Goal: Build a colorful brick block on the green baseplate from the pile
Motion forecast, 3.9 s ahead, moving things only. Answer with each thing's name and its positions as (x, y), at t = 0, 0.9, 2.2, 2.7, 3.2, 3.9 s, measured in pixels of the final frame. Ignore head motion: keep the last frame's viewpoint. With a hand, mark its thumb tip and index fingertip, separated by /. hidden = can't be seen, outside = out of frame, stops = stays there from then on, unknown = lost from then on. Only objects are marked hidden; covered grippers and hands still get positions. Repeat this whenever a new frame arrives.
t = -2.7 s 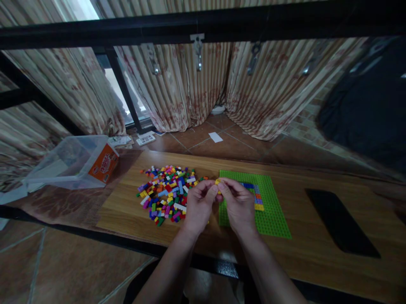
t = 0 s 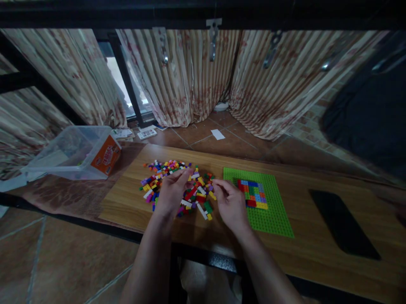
small purple brick: hidden hidden hidden (194, 205) (209, 194) (235, 188)
left hand: (194, 171)/(195, 172) (179, 178)/(182, 176) (165, 169)/(167, 167) (168, 169)/(169, 166) (185, 170)/(185, 168) (233, 192)/(238, 186)
right hand: (216, 185)/(209, 183) (209, 204)/(204, 201) (193, 210)/(190, 206) (194, 208)/(190, 206) (209, 197)/(206, 193) (237, 189)/(236, 189)

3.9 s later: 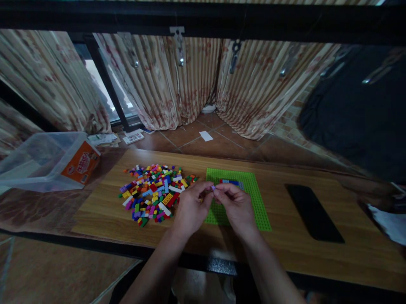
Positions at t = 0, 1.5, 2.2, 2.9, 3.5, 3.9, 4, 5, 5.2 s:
small purple brick: (213, 188) (226, 199) (226, 199) (228, 198) (226, 200) hidden hidden hidden hidden
left hand: (213, 193)/(217, 186) (224, 201)/(225, 202) (221, 199)/(223, 202) (221, 200)/(223, 204) (202, 183)/(207, 181) (153, 169)/(152, 168) (147, 170)/(145, 168) (149, 172)/(149, 170) (154, 173)/(154, 171)
right hand: (215, 189)/(215, 189) (240, 186)/(237, 188) (232, 195)/(231, 195) (231, 195)/(230, 196) (235, 185)/(234, 189) (202, 201)/(198, 203) (200, 201)/(197, 202) (192, 195)/(192, 190) (192, 194)/(192, 192)

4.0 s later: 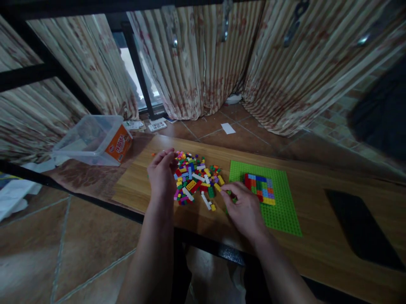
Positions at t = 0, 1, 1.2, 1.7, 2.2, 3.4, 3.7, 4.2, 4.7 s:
small purple brick: hidden (214, 182) (214, 182) (217, 178) (228, 181) (251, 196) stops
left hand: (177, 154)/(175, 152) (179, 156)/(178, 154) (183, 157)/(182, 156) (214, 174)/(217, 178) (230, 180)/(229, 188) (246, 196)/(251, 201) (245, 198)/(251, 201) (246, 196)/(250, 200) (246, 193)/(249, 199)
right hand: (225, 191)/(220, 192) (215, 184)/(214, 180) (214, 184)/(214, 182) (219, 181)/(216, 178) (231, 181)/(224, 178) (255, 196)/(252, 197) (255, 196)/(252, 197) (258, 195)/(255, 196) (257, 194)/(255, 196)

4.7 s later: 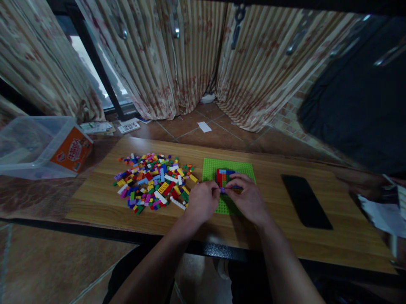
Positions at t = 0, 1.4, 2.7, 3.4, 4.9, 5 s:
short white brick: hidden hidden (209, 182) (217, 185) stops
left hand: (217, 189)/(220, 194) (176, 184)/(184, 173) (212, 186)/(212, 185) (216, 186)/(216, 187) (216, 191)/(222, 193) (216, 191)/(222, 191)

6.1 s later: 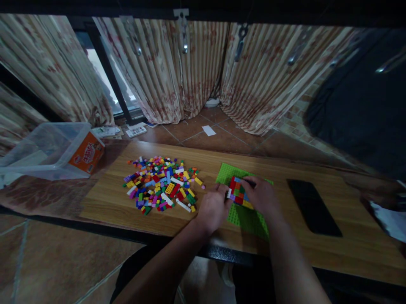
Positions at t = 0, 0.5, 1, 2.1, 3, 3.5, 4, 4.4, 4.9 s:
green baseplate with colorful brick block: (243, 198) (245, 199) (230, 198) (224, 198) stops
small purple brick: (232, 198) (233, 188) (219, 182) hidden hidden hidden hidden hidden hidden
short white brick: (229, 194) (234, 184) (222, 178) hidden hidden (218, 177) hidden hidden hidden
square yellow brick: hidden hidden hidden hidden (213, 182) (231, 177) (221, 180) stops
left hand: (228, 200)/(229, 192) (226, 190)/(229, 189) (214, 182)/(220, 180) (170, 189)/(170, 181) (215, 183)/(216, 179) (211, 178)/(211, 176) (213, 180)/(215, 174) stops
right hand: (242, 180)/(241, 180) (255, 184)/(257, 193) (239, 186)/(239, 194) (211, 180)/(209, 182) (219, 189)/(218, 176) (225, 183)/(228, 174) (218, 184)/(218, 176) stops

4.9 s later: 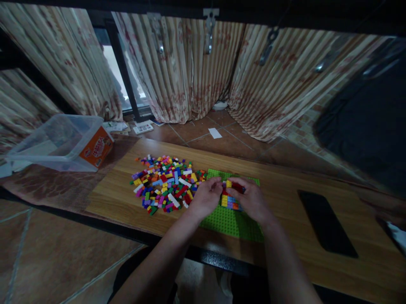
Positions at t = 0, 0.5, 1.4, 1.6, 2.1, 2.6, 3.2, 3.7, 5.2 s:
left hand: (223, 186)/(225, 180) (222, 189)/(224, 180) (221, 189)/(224, 180) (221, 189)/(224, 179) (221, 189)/(224, 180) (223, 191)/(226, 183) (222, 191)/(222, 181) (184, 181)/(195, 176) (224, 186)/(229, 182)
right hand: (227, 188)/(226, 182) (227, 189)/(225, 182) (226, 188)/(224, 182) (226, 187)/(224, 181) (225, 188)/(223, 182) (225, 188)/(223, 182) (224, 188)/(223, 182) (230, 183)/(231, 173) (235, 183)/(230, 181)

